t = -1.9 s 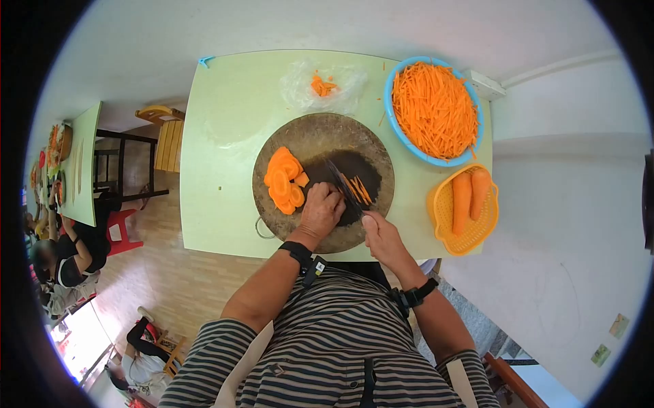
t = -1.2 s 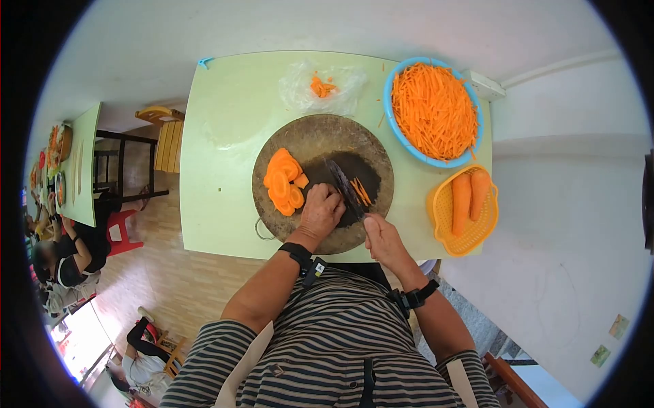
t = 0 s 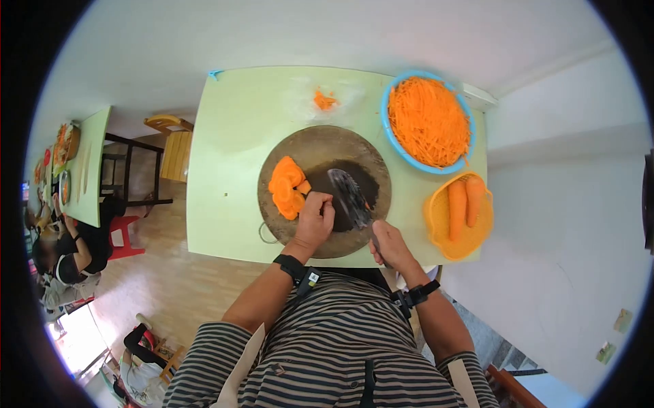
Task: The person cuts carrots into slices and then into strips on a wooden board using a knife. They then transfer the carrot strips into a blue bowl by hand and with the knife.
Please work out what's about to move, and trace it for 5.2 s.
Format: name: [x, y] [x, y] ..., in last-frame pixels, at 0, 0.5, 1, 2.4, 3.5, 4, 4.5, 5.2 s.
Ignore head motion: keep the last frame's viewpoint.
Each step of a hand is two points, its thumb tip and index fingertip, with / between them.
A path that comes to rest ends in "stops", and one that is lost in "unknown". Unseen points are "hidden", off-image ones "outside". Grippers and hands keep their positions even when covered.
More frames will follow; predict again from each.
steel cleaver: [354, 202] [357, 202] [354, 210] [360, 209] [370, 207] [356, 215] [352, 209] [352, 207]
small carrot piece: [304, 188] [304, 188] [304, 188] [329, 211] [353, 202] hidden hidden hidden
left hand: [327, 203]/[328, 198] [289, 202]/[279, 193] [309, 208]/[301, 188] [325, 207]/[324, 207] [352, 210]/[351, 206] [348, 219]/[349, 208] [349, 217]/[350, 208] [348, 218]/[346, 213]
right hand: [375, 221]/[370, 237] [377, 223]/[370, 232] [377, 231]/[370, 237] [386, 227]/[385, 239] [388, 231]/[384, 231] [374, 243]/[377, 232] [370, 237]/[374, 226] [368, 235]/[372, 225]

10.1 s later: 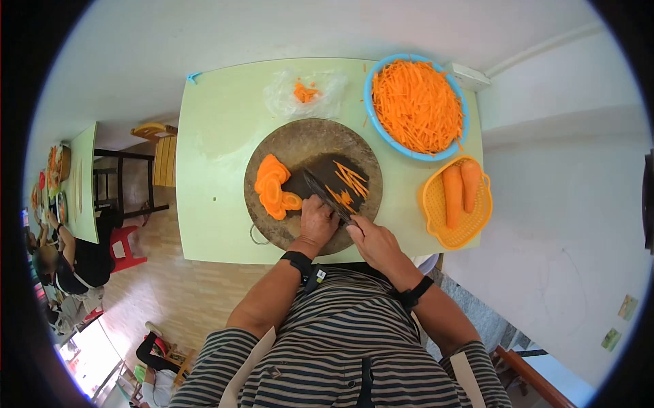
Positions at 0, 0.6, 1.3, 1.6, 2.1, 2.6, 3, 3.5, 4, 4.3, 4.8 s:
left hand: [337, 213]/[337, 205] [335, 215]/[337, 203] [334, 213]/[337, 201] [335, 213]/[337, 201] [333, 213]/[335, 202] [333, 212]/[336, 201] [335, 211]/[336, 203] [335, 212]/[333, 207] [326, 205]/[327, 202] [307, 210]/[308, 204] [293, 208]/[295, 197]

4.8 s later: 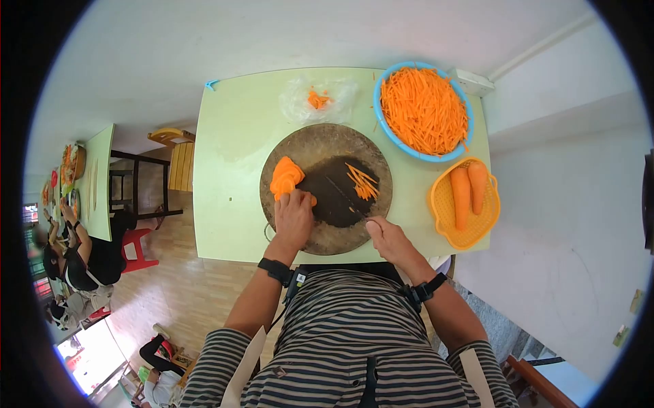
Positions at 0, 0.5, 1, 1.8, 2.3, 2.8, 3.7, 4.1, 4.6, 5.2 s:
steel cleaver: [348, 200] [354, 191] [358, 196] [363, 202] [358, 196] [346, 206] [341, 202] stops
oval carrot slice: [310, 201] [323, 201] [346, 206] [344, 199] [344, 200] hidden hidden hidden hidden hidden
left hand: [307, 207]/[309, 196] [319, 196]/[319, 190] [340, 206]/[338, 203] [339, 203]/[334, 204] [340, 207]/[335, 199] [343, 216]/[336, 213] stops
right hand: [369, 222]/[368, 223] [375, 215]/[373, 217] [377, 219]/[374, 218] [380, 225]/[378, 219] [377, 220]/[377, 217] [366, 234]/[370, 224] [360, 230]/[365, 220] stops

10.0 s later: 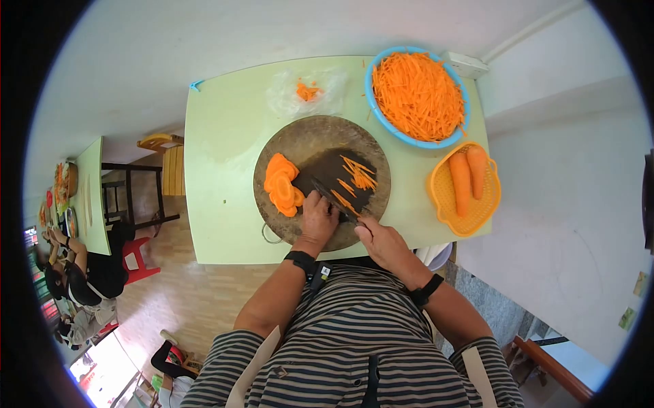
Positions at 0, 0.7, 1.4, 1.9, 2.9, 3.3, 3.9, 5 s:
steel cleaver: [336, 203] [333, 195] [334, 200] [339, 193] [333, 192] [336, 196] [349, 186] [367, 180]
left hand: [332, 206]/[331, 198] [332, 209]/[331, 196] [333, 207]/[329, 200] [332, 204]/[331, 199] [333, 204]/[331, 200] [332, 203]/[330, 199] [333, 201]/[333, 195] [328, 171]/[360, 169]
right hand: [358, 229]/[361, 222] [353, 221]/[356, 215] [356, 226]/[358, 220] [358, 218]/[358, 214] [356, 217]/[357, 212] [358, 221]/[358, 219] [371, 210]/[366, 214] [400, 192]/[376, 208]

